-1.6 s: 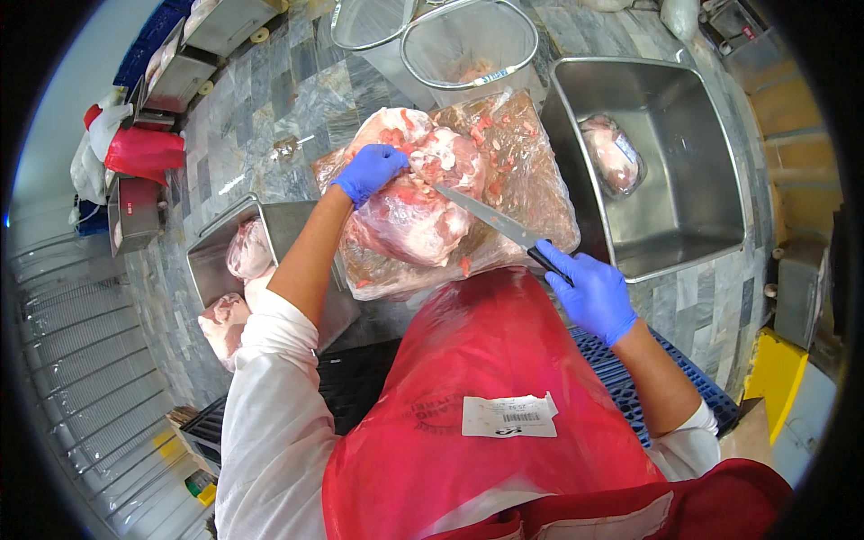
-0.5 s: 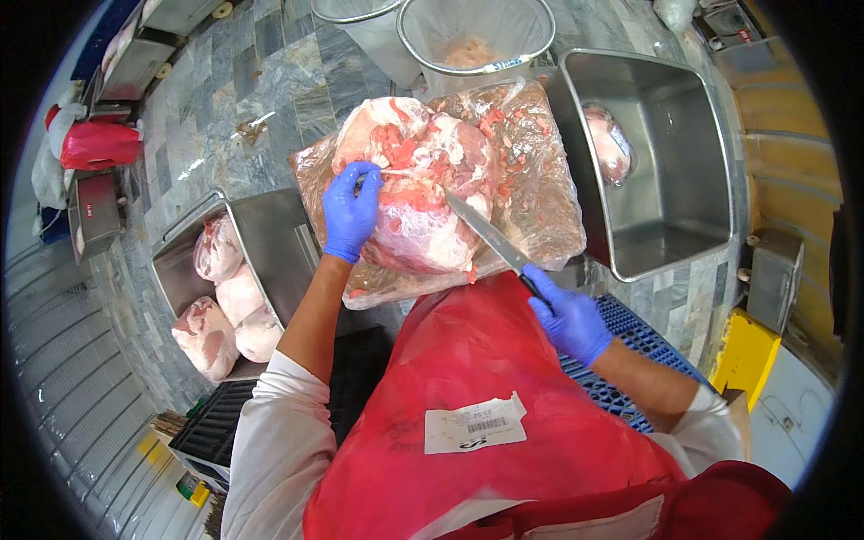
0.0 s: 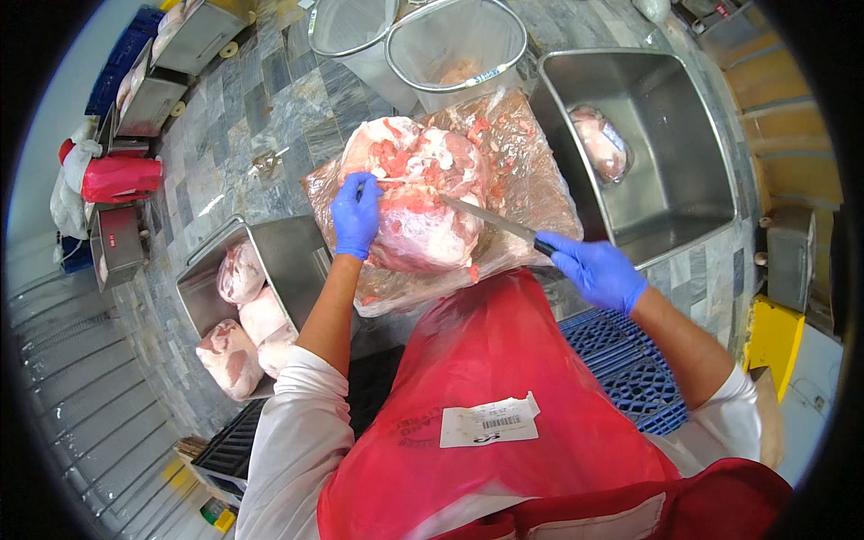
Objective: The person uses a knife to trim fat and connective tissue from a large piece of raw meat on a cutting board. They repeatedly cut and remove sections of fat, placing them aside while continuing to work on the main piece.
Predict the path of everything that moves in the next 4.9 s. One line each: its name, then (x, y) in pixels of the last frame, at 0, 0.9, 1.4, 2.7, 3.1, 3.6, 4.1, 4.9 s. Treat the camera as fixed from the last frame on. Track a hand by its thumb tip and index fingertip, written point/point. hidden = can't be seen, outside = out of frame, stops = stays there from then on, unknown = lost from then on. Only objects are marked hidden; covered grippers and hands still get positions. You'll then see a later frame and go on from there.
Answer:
long knife with black handle: (510, 227) (483, 229) (519, 252) (521, 246) (531, 248) (529, 246) (526, 245) (536, 244)
thin strip of fat: (394, 180) (384, 184) (422, 160) hidden hidden hidden (430, 172) hidden
left hand: (373, 181)/(373, 179) (383, 185)/(380, 183) (425, 166)/(423, 170) (393, 187)/(387, 186) (392, 187)/(388, 184) (400, 188)/(396, 197) (423, 179)/(426, 182) (401, 71)/(387, 32)
right hand: (555, 261)/(542, 233) (508, 270)/(505, 238) (552, 302)/(548, 266) (558, 292)/(551, 256) (570, 296)/(562, 260) (572, 292)/(561, 256) (571, 295)/(563, 256) (582, 294)/(574, 255)

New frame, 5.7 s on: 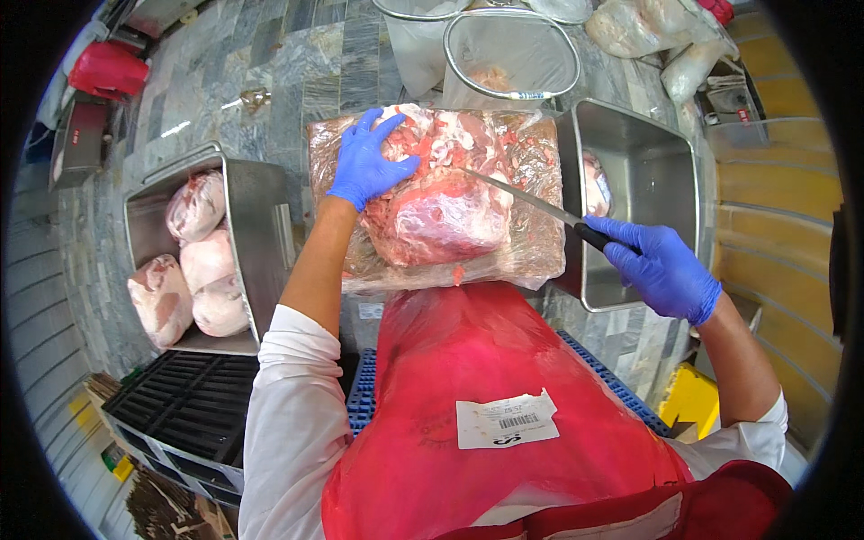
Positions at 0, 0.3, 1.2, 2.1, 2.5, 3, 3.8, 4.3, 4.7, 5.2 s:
long knife with black handle: (547, 208) (539, 189) (519, 214) (533, 206) (513, 210) (511, 218) (543, 218) (515, 211) (542, 203) (527, 204)
left hand: (415, 161)/(402, 118) (421, 162)/(404, 123) (415, 162)/(393, 132) (390, 153)/(386, 134) (392, 149)/(390, 131) (378, 145)/(375, 128) (419, 152)/(405, 127) (400, 134)/(397, 122) stops
right hand: (607, 252)/(589, 231) (599, 214)/(583, 196) (556, 262)/(551, 235) (585, 243)/(571, 221) (556, 251)/(547, 224) (535, 274)/(533, 251) (590, 266)/(579, 239) (575, 241)/(558, 215) (598, 241)/(582, 212) (578, 244)/(563, 219)

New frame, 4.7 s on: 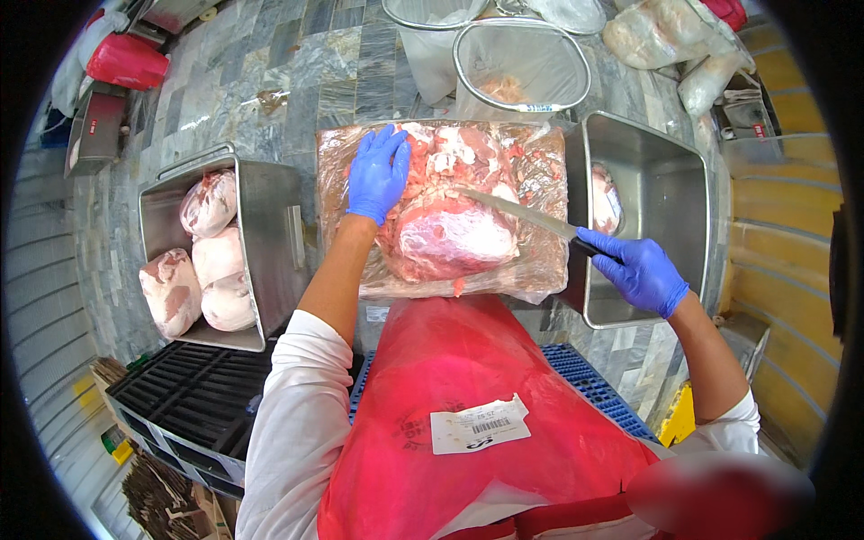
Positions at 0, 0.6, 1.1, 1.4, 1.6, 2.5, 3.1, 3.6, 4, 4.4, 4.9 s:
long knife with black handle: (540, 220) (524, 221) (525, 236) (534, 202) (528, 214) (536, 207) (504, 238) (522, 229) (507, 231) (510, 227) (534, 236)
right hand: (595, 261)/(580, 231) (573, 264)/(560, 237) (564, 286)/(558, 256) (587, 219)/(565, 207) (578, 240)/(559, 223) (584, 214)/(569, 218) (536, 288)/(538, 256) (562, 262)/(550, 234) (535, 274)/(534, 242) (527, 284)/(536, 253) (575, 284)/(570, 249)

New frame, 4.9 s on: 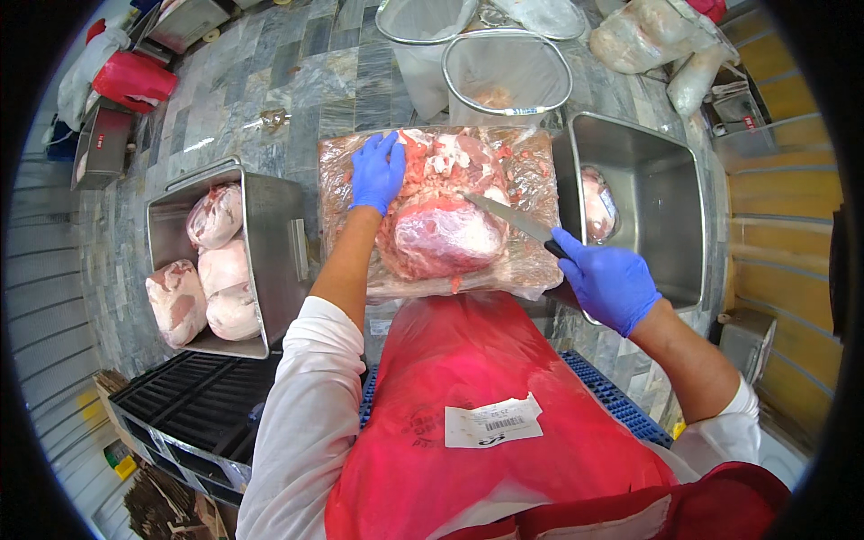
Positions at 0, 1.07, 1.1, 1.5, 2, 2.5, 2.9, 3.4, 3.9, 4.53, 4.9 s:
long knife with black handle: (524, 224) (534, 215) (534, 214) (498, 229) (527, 216) (503, 236) (521, 243) (521, 179) (513, 245) (560, 247) (557, 254)
left hand: (399, 148)/(394, 136) (395, 152)/(394, 138) (396, 152)/(394, 138) (395, 152)/(394, 139) (395, 151)/(392, 138) (398, 151)/(394, 138) (397, 159)/(387, 146) (410, 165)/(391, 148) (399, 167)/(388, 151) (404, 170)/(394, 158) (479, 199)/(473, 191)
right hand: (566, 266)/(559, 234) (582, 251)/(569, 221) (582, 249)/(568, 220) (529, 274)/(528, 246) (567, 246)/(559, 226) (526, 293)/(533, 264) (568, 293)/(563, 262) (579, 172)/(575, 179) (545, 290)/(547, 256) (586, 295)/(587, 269) (571, 303)/(578, 277)

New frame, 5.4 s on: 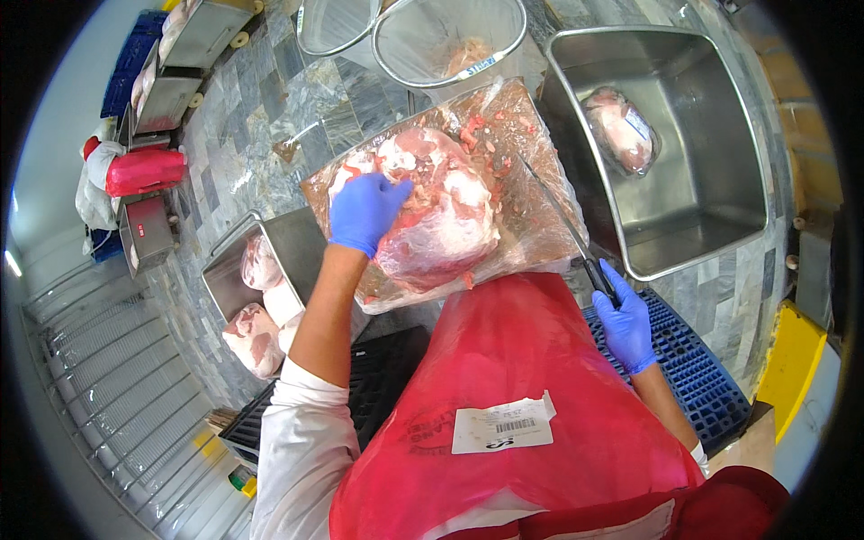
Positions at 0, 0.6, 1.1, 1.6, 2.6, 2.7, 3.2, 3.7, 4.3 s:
long knife with black handle: (572, 232) (516, 247) (452, 189) (480, 216) (490, 185) (484, 211) (488, 231) (467, 181) (490, 227)
left hand: (406, 186)/(387, 191) (401, 221)/(399, 218) (353, 192)/(330, 184) (360, 193)/(344, 182) (357, 195)/(348, 182) (353, 195)/(344, 182) (350, 191)/(343, 179) (357, 187)/(348, 175) (353, 192)/(343, 180)
right hand: (594, 294)/(602, 265) (573, 300)/(562, 261) (547, 205)/(491, 181) (544, 264)/(517, 229) (551, 188)/(539, 175) (535, 238)/(530, 214) (537, 289)/(534, 252) (513, 165)/(512, 151) (528, 270)/(529, 234)

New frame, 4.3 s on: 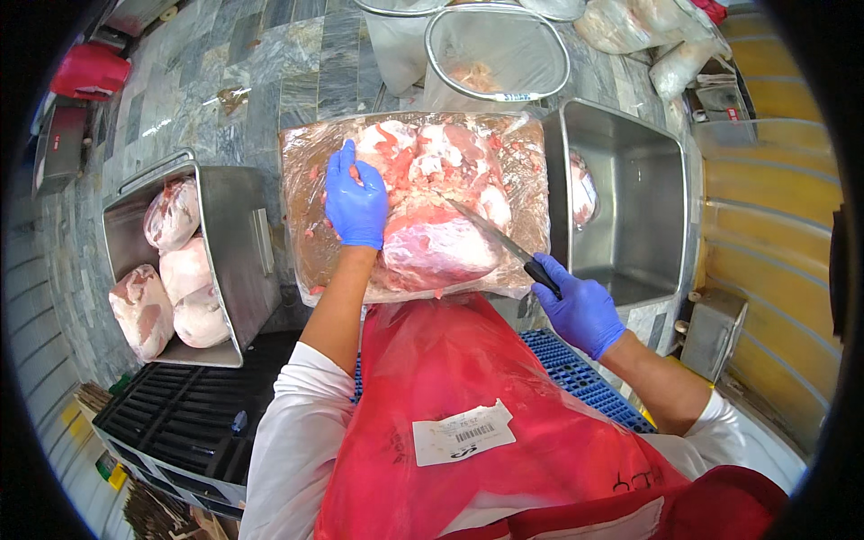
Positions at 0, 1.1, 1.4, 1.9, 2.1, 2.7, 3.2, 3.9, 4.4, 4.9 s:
long knife with black handle: (505, 243) (532, 230) (532, 209) (499, 243) (535, 237) (505, 240) (526, 253) (527, 230) (495, 245) (516, 260)
right hand: (537, 289)/(539, 258) (586, 285)/(571, 241) (586, 243)/(566, 210) (540, 293)/(538, 264) (587, 281)/(579, 247) (544, 285)/(538, 253) (571, 301)/(568, 273) (578, 259)/(572, 243) (528, 296)/(528, 263) (563, 309)/(558, 276)

